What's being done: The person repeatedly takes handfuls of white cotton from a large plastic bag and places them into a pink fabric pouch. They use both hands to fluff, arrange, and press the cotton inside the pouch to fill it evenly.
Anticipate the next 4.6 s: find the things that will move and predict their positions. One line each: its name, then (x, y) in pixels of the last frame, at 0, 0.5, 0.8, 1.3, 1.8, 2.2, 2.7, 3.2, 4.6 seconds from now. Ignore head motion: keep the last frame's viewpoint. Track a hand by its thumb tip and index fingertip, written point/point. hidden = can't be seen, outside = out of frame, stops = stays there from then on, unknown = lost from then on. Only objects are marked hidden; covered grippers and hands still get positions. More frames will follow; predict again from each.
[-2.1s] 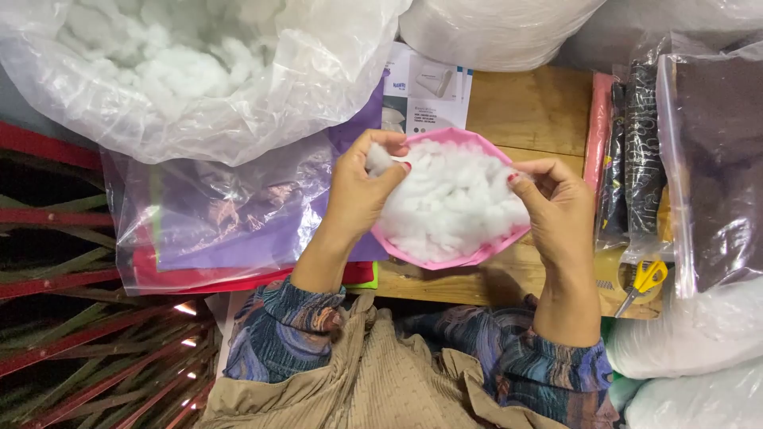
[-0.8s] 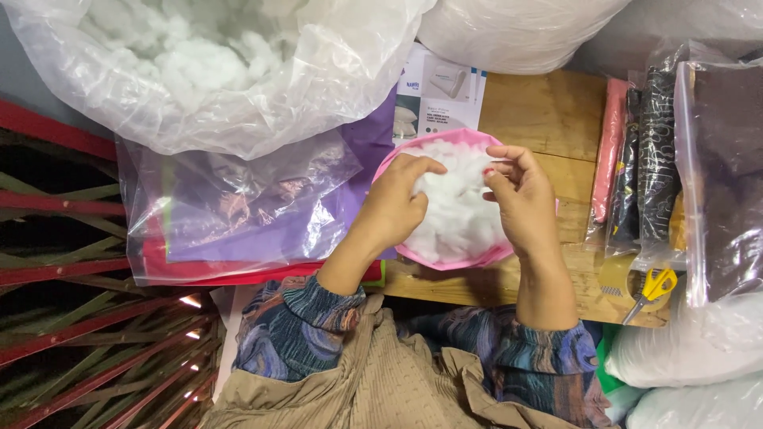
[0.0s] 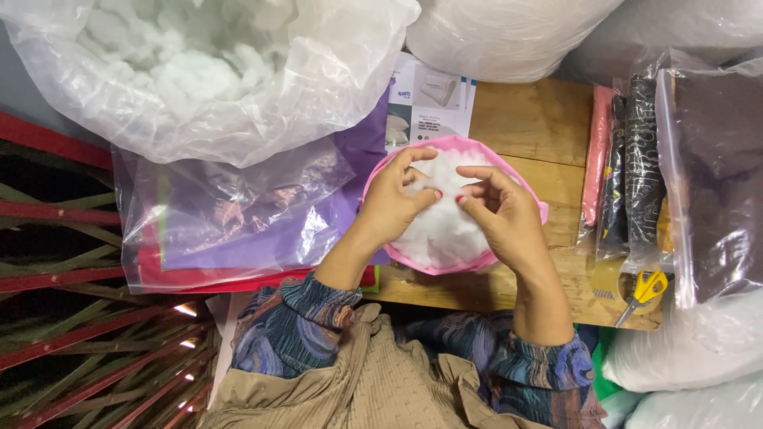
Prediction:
white cotton stuffing: (448, 191) (454, 190) (451, 193) (440, 198) (451, 190) (456, 195) (462, 200) (465, 205) (350, 227)
left hand: (435, 196)/(436, 154) (429, 196)/(432, 163) (447, 190)/(443, 156) (436, 186)/(434, 172) (422, 173)/(418, 165) (383, 151)/(378, 142) (428, 197)/(433, 175) (431, 201)/(441, 179) (441, 236)/(440, 189)
right hand: (458, 203)/(459, 171) (482, 190)/(491, 159) (458, 204)/(462, 170) (449, 206)/(446, 183) (482, 195)/(485, 181) (531, 175)/(535, 163) (507, 191)/(508, 166) (498, 202)/(493, 177) (449, 222)/(458, 180)

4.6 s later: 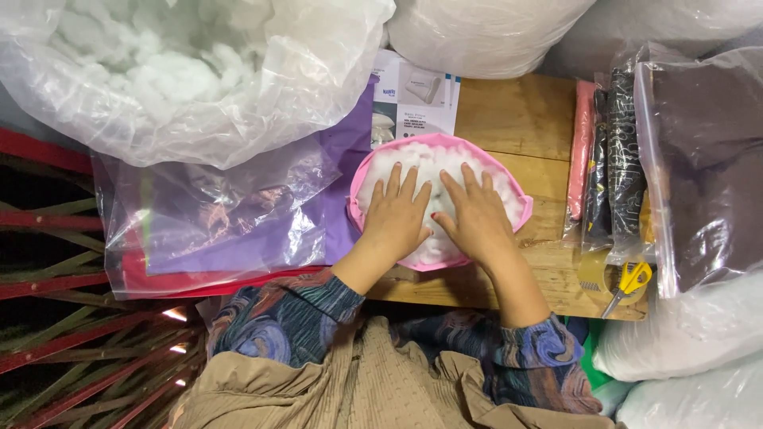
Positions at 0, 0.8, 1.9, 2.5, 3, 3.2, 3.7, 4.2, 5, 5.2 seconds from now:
handful of white cotton: hidden hidden (149, 8) (198, 65) outside outside (253, 125) (373, 108) (426, 181) (440, 185)
left hand: (429, 231)/(427, 184) (255, 87)/(245, 58) (155, 76)/(139, 73) (219, 119)/(224, 112) (200, 125)/(211, 113) (202, 124)/(220, 106) (157, 82)/(194, 46) (243, 78)/(192, 59) (428, 184)/(437, 154) (435, 193)/(447, 164)
right hand: (436, 217)/(444, 175) (290, 159)/(269, 115) (208, 32)/(197, 7) (233, 95)/(190, 68) outside outside (281, 139)/(283, 114) (387, 113)/(401, 92) (431, 199)/(438, 188) (464, 181)/(470, 162)

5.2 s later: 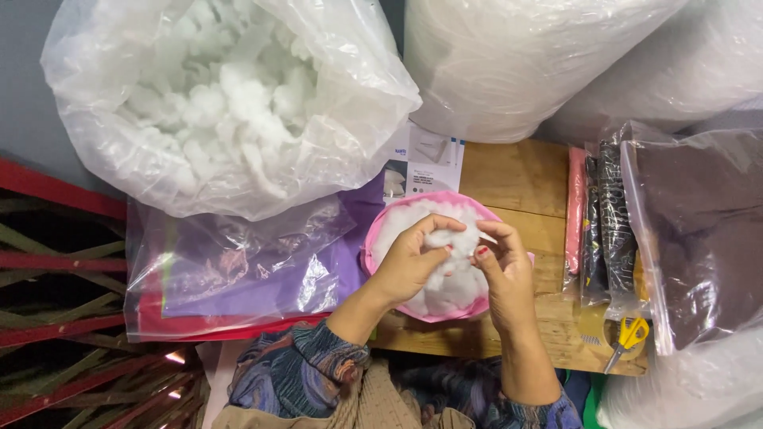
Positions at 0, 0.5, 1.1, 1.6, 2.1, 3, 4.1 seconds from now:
handful of white cotton: (455, 244) (463, 235) (442, 235) (435, 233) (450, 244) (444, 227) (446, 240)
left hand: (451, 251)/(462, 225) (439, 246)/(439, 227) (418, 240)/(428, 214) (407, 219)/(422, 210) (437, 242)/(446, 221) (406, 218)/(415, 211) (410, 227)/(410, 220)
right hand: (479, 243)/(483, 224) (508, 237)/(526, 219) (465, 247)/(458, 229) (460, 244)/(462, 243) (433, 262)/(441, 245) (479, 238)/(475, 238) (480, 238)/(478, 234)

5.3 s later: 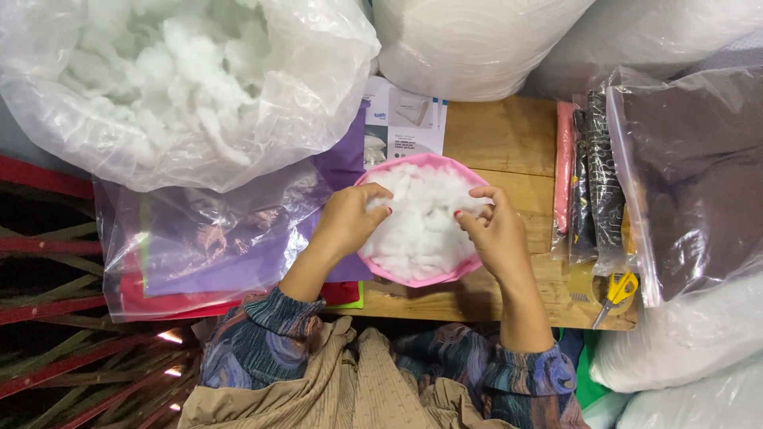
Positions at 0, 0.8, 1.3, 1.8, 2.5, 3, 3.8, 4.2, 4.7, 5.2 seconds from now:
white cotton stuffing: (422, 226) (422, 226) (422, 226) (403, 213) (395, 213) (414, 209) (418, 210) (410, 216) (413, 222) (421, 216)
left hand: (384, 212)/(391, 198) (392, 234)/(417, 218) (381, 231)/(395, 206) (399, 199)/(400, 175) (395, 220)/(397, 157) (407, 212)/(403, 187) (410, 213)/(410, 206) (410, 216)/(399, 211) (390, 221)/(395, 211) (377, 232)/(375, 229)
right hand: (461, 218)/(473, 197) (419, 202)/(433, 177) (395, 240)/(407, 195) (408, 251)/(413, 201) (415, 218)/(424, 185) (440, 201)/(447, 179) (455, 195)/(455, 179) (417, 223)/(430, 182) (435, 214)/(433, 196) (412, 233)/(398, 228)

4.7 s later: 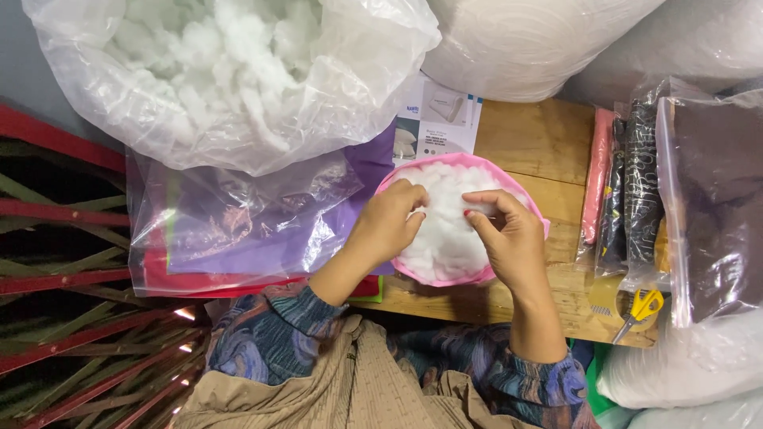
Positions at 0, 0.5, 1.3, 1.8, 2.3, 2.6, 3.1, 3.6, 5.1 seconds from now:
left hand: (418, 217)/(425, 208) (401, 226)/(399, 223) (448, 234)/(457, 209) (441, 245)/(440, 199) (456, 254)/(445, 203) (450, 271)/(446, 209) (418, 261)/(438, 199) (454, 234)/(444, 199) (438, 252)/(436, 196)
right hand: (469, 214)/(468, 195) (438, 231)/(423, 224) (479, 215)/(474, 197) (457, 230)/(463, 200) (458, 209)/(459, 179) (457, 217)/(458, 186) (459, 261)/(446, 199) (483, 210)/(481, 192) (447, 239)/(451, 191)

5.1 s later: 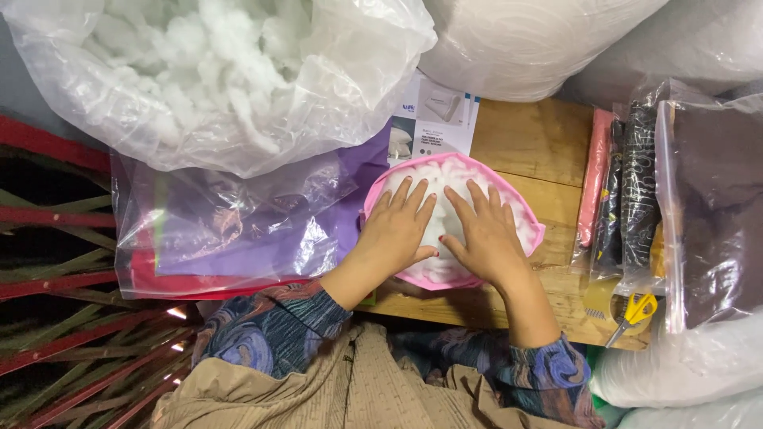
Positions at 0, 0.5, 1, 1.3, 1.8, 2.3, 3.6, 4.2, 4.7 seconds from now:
handful of white cotton: hidden hidden hidden hidden hidden (265, 68) (255, 133) (295, 143) (312, 150)
left hand: (434, 254)/(432, 197) (427, 260)/(432, 206) (422, 256)/(429, 216) (428, 236)/(436, 203) (241, 112)/(221, 86) (207, 103)/(225, 85) (231, 118)/(243, 120) (275, 122)/(289, 122) (302, 125)/(312, 117)
right hand: (443, 241)/(448, 192) (439, 250)/(443, 199) (429, 247)/(426, 200) (436, 229)/(437, 186) (311, 184)/(294, 150) (281, 86)/(262, 65) (260, 96)/(264, 48) (348, 142)/(352, 119) (350, 161)/(356, 133)

